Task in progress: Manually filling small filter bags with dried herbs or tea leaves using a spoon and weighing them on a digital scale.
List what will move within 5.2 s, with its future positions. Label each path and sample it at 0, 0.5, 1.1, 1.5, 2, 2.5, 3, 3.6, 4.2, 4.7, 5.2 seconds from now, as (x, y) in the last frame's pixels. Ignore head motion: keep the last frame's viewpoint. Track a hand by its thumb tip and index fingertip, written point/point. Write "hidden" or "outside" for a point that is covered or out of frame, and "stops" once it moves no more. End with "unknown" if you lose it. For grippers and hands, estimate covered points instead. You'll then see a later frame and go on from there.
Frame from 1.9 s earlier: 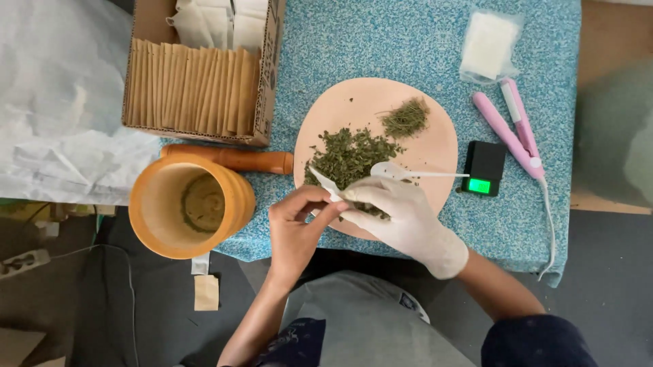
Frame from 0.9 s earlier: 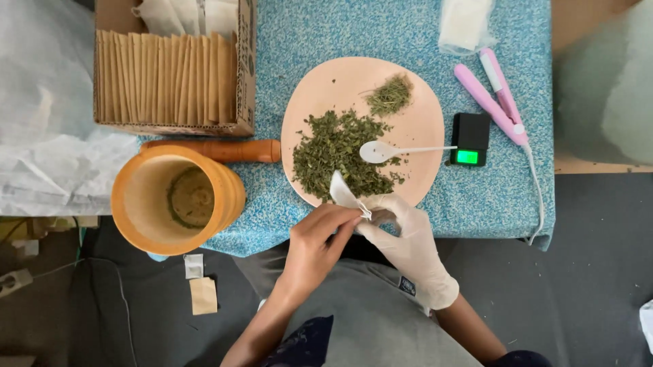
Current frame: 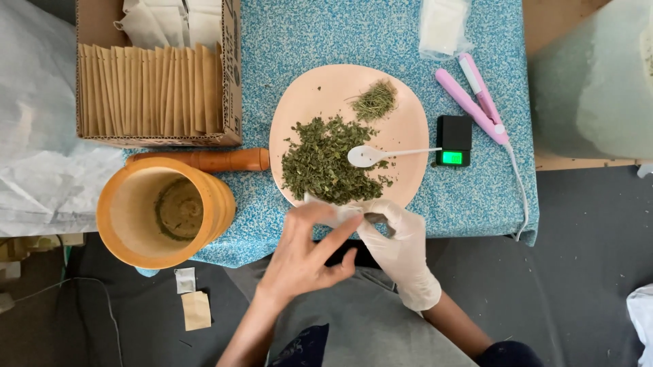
white filter bag: (341, 213) (347, 212) (345, 202) (314, 187) (296, 180) (304, 162) (326, 152) (347, 160) (359, 155) (338, 138) (309, 147)
white plastic spoon: (387, 154) (387, 154) (387, 154) (385, 155) (406, 131) (386, 134) (394, 132) (390, 139) (387, 143) (416, 133) (402, 173)
left hand: (349, 241)/(359, 218) (352, 221)/(352, 187) (346, 209)/(350, 183) (318, 199)/(311, 167) (303, 191)/(287, 157) (314, 176)/(303, 138) (342, 165)/(329, 124) (362, 173)/(354, 132) (370, 169)/(361, 124) (352, 159)/(332, 116) (316, 161)/(297, 120)
right hand: (353, 215)/(356, 207) (349, 204)/(358, 196) (353, 193)/(355, 177) (389, 148)/(392, 146) (410, 136)/(417, 138) (392, 139)/(390, 135) (410, 129)/(401, 127) (414, 129)/(405, 129) (464, 104)/(446, 137) (476, 95)/(472, 150) (407, 170)/(400, 168)

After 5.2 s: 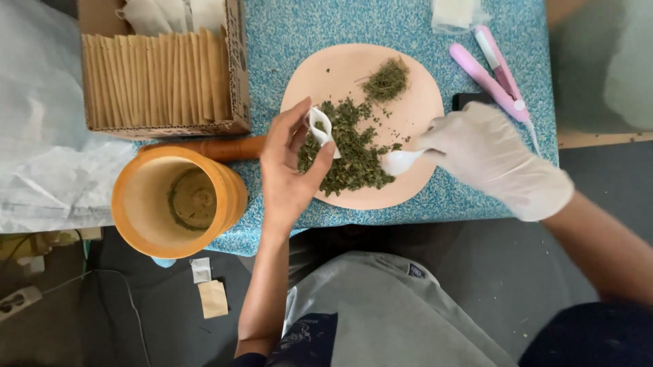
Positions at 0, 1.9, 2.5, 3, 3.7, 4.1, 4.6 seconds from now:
white filter bag: (321, 129) (366, 142) (331, 132) (341, 131) (349, 136) (349, 133) (355, 132)
white plastic spoon: (417, 155) (393, 126) (449, 115) (392, 136) (419, 114) (411, 112) (400, 142)
left hand: (329, 144)/(308, 102) (387, 156)/(367, 103) (350, 150)/(318, 100) (354, 150)/(317, 98) (368, 150)/(331, 94) (368, 142)/(332, 91) (369, 152)/(330, 88)
right hand: (423, 152)/(415, 150) (443, 85)/(423, 72) (486, 97)/(491, 120) (393, 133)/(400, 137) (435, 110)/(423, 107) (476, 87)/(439, 110) (396, 137)/(414, 137)

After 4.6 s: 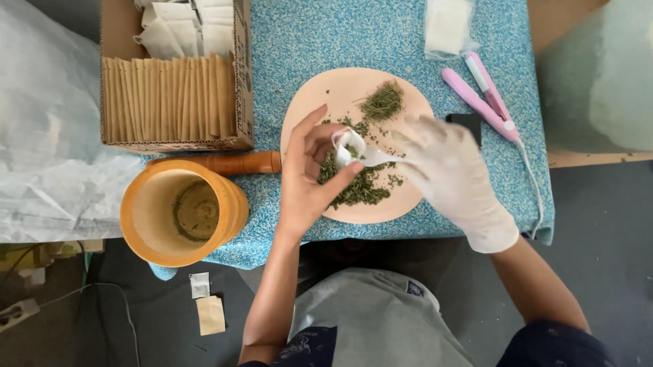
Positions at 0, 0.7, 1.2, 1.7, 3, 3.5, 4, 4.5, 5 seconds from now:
white filter bag: (348, 148) (350, 172) (336, 146) (357, 157) (484, 112) (460, 111) (464, 118) stops
left hand: (361, 166)/(324, 108) (366, 180)/(334, 121) (308, 130)/(329, 98) (336, 165)/(357, 115) (488, 120)/(487, 116) (448, 119)/(450, 97) (454, 122)/(459, 96) (447, 100)/(443, 93) (448, 100)/(431, 109)
right hand: (387, 153)/(403, 153) (373, 141)/(379, 158) (342, 153)/(354, 95) (371, 163)/(380, 148) (488, 126)/(491, 110) (479, 127)/(496, 104) (496, 146)/(508, 118) (514, 146)/(523, 127) (515, 142)/(516, 126)

